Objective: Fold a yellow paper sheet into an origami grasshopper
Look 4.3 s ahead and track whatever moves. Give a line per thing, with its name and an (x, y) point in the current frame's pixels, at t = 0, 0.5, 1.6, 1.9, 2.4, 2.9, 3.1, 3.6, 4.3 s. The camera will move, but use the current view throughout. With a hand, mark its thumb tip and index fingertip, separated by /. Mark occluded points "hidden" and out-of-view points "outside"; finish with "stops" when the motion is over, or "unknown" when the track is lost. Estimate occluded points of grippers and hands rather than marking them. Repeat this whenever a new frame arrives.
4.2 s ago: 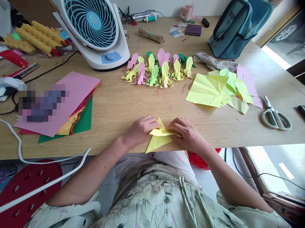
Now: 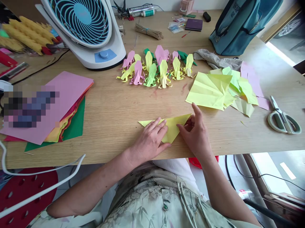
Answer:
yellow folded origami paper: (171, 127) (170, 128) (169, 129) (173, 130) (173, 129) (172, 132) (172, 132) stops
left hand: (169, 144)/(170, 130) (164, 140)/(165, 128) (162, 133)/(168, 123) (163, 135)/(169, 126) (161, 122)/(164, 125) (164, 129)/(166, 125) stops
right hand: (180, 124)/(190, 104) (181, 122)/(183, 116) (182, 129)/(177, 124) (184, 126)/(184, 127) (183, 124)/(184, 124) (185, 129)/(177, 125) (185, 130)/(175, 126) (173, 124)/(175, 124) (180, 133)/(171, 128)

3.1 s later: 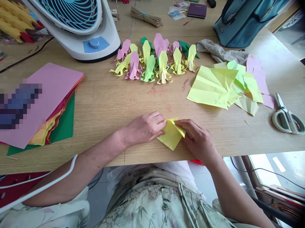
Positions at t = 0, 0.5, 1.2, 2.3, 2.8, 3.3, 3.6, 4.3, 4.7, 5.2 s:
left hand: (163, 132)/(165, 125) (162, 131)/(164, 126) (164, 131)/(166, 124) (164, 132)/(166, 124) (164, 131)/(166, 125) (164, 131)/(166, 125) (164, 131)/(168, 123) (167, 131)/(171, 125) (174, 140)/(173, 125) (174, 140)/(172, 124)
right hand: (186, 132)/(175, 127) (174, 125)/(176, 125) (181, 135)/(171, 129) (181, 141)/(170, 132) stops

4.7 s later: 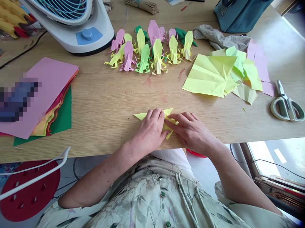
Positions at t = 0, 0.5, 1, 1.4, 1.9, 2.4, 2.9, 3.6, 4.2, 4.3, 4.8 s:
left hand: (169, 129)/(167, 115) (168, 130)/(166, 114) (168, 131)/(166, 114) (168, 131)/(165, 114) (170, 135)/(165, 115) (167, 125)/(167, 115) (168, 128)/(168, 116) (167, 133)/(170, 117) (168, 135)/(168, 115) (168, 136)/(168, 115) (163, 138)/(172, 119)
right hand: (174, 131)/(164, 122) (175, 132)/(164, 123) (172, 124)/(166, 121) (172, 123)/(166, 122) (177, 126)/(167, 121) (182, 129)/(172, 124) (182, 132)/(172, 123) (180, 142)/(167, 134) (172, 125)/(163, 113) (172, 127)/(164, 114) (182, 133)/(175, 127)

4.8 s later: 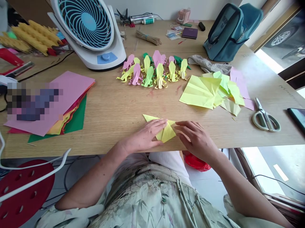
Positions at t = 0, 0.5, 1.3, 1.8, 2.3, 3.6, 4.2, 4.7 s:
yellow folded origami paper: (165, 130) (159, 129) (158, 127) (158, 126) (159, 127) (159, 132) stops
left hand: (162, 141)/(170, 124) (159, 124)/(164, 113) (161, 117)/(161, 116) (162, 115)/(166, 106) (163, 115)/(168, 112) (156, 125)/(159, 130) (149, 130)/(155, 133) (150, 131)/(155, 133)
right hand: (178, 136)/(173, 131) (172, 135)/(165, 133) (173, 136)/(166, 132) (174, 136)/(164, 131) (174, 136)/(165, 133) (174, 136)/(165, 131) stops

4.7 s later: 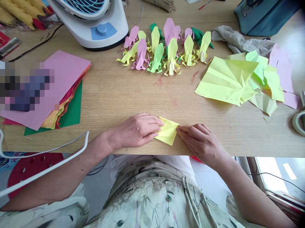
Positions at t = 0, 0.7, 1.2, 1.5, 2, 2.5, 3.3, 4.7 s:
left hand: (157, 131)/(162, 133) (158, 132)/(163, 132) (158, 132)/(164, 130) (156, 128)/(164, 128) (165, 135)/(173, 125) (165, 137)/(176, 126) (176, 146)/(176, 127) (165, 133)/(166, 117)

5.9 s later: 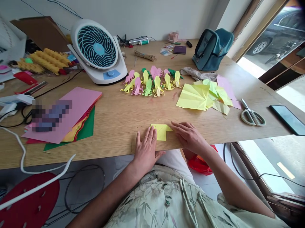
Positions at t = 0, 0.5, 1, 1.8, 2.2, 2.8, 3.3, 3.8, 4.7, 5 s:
yellow folded origami paper: (161, 132) (158, 133) (158, 132) (157, 132) (155, 131) stops
left hand: (165, 149)/(157, 130) (152, 142)/(152, 132) (152, 144)/(156, 138) (152, 139)/(154, 138) (149, 138)/(151, 137) (151, 138)/(152, 138) (148, 135)/(150, 138) (145, 134)/(149, 136) (149, 135)/(152, 133) (148, 133)/(151, 134)
right hand: (177, 134)/(169, 127) (176, 133)/(170, 126) (170, 131)/(163, 125) (168, 133)/(163, 128) (164, 137)/(160, 136) (162, 136)/(163, 138) (161, 137)/(162, 139) (161, 134)/(162, 137) (160, 132)/(162, 134) (160, 132)/(162, 133)

